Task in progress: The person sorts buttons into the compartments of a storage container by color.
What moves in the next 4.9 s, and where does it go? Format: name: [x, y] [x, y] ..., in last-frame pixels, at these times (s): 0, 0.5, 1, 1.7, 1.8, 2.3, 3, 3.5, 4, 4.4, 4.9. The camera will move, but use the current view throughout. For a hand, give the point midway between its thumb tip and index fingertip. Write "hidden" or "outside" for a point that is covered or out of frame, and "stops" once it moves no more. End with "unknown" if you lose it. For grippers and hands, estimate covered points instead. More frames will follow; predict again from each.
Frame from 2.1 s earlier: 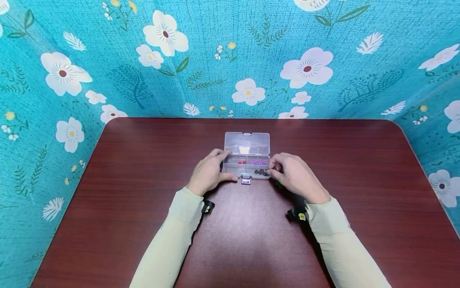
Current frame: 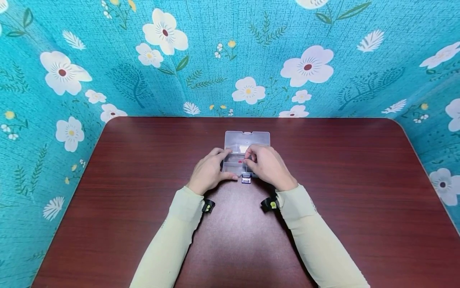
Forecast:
right hand: [250, 160] [246, 160] [246, 160] [247, 161] [247, 161] [254, 162] [266, 165] [276, 165] [285, 166] [289, 168] [290, 172]

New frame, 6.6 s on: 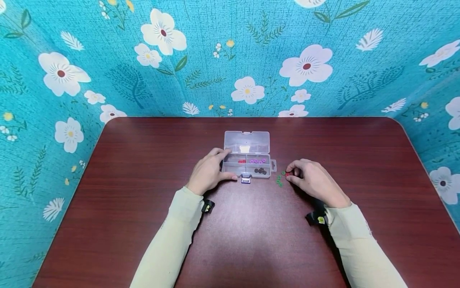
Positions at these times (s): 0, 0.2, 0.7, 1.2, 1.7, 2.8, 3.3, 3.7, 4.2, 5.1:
red button: [287, 173] [287, 173] [288, 173] [288, 174] [288, 175] [285, 171] [279, 169] [272, 168] [266, 165] [252, 161]
right hand: [292, 175] [292, 176] [292, 176] [293, 177] [294, 177] [291, 172] [284, 170] [279, 168] [271, 166] [258, 162]

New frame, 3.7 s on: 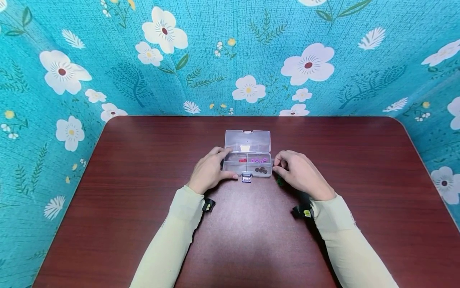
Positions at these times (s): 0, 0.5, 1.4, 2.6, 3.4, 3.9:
red button: [273, 167] [267, 164] [253, 160] [241, 159] [238, 159] hidden
right hand: [280, 167] [272, 165] [259, 161] [247, 159] stops

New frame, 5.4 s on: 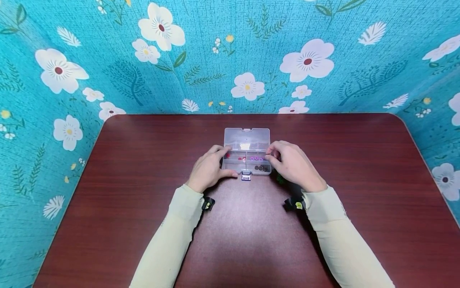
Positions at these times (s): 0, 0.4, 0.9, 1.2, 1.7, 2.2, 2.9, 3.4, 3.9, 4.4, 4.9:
right hand: [271, 156] [276, 157] [284, 161] [286, 164] [288, 168] [288, 170] stops

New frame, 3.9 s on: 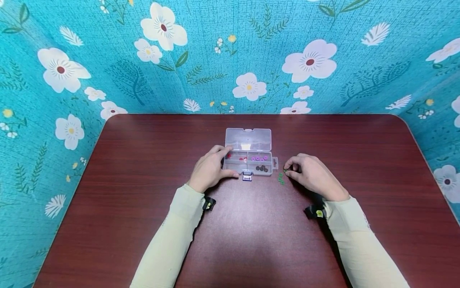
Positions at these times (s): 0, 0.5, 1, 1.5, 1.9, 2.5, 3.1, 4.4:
green button: [285, 170] [286, 171] [286, 172] [286, 170] [284, 169] [279, 168] [274, 166] [258, 164]
right hand: [291, 172] [292, 172] [293, 172] [292, 171] [291, 170] [286, 169] [280, 166] [264, 165]

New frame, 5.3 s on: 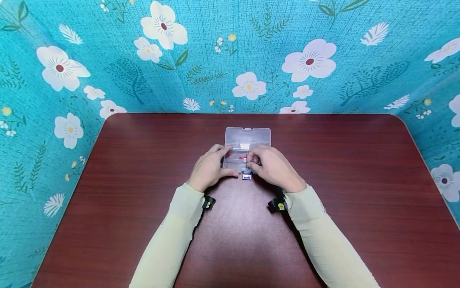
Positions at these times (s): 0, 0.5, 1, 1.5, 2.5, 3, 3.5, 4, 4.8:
right hand: [253, 163] [250, 163] [247, 163] [246, 164] [249, 162] [254, 161] [263, 162] [272, 163] [280, 166]

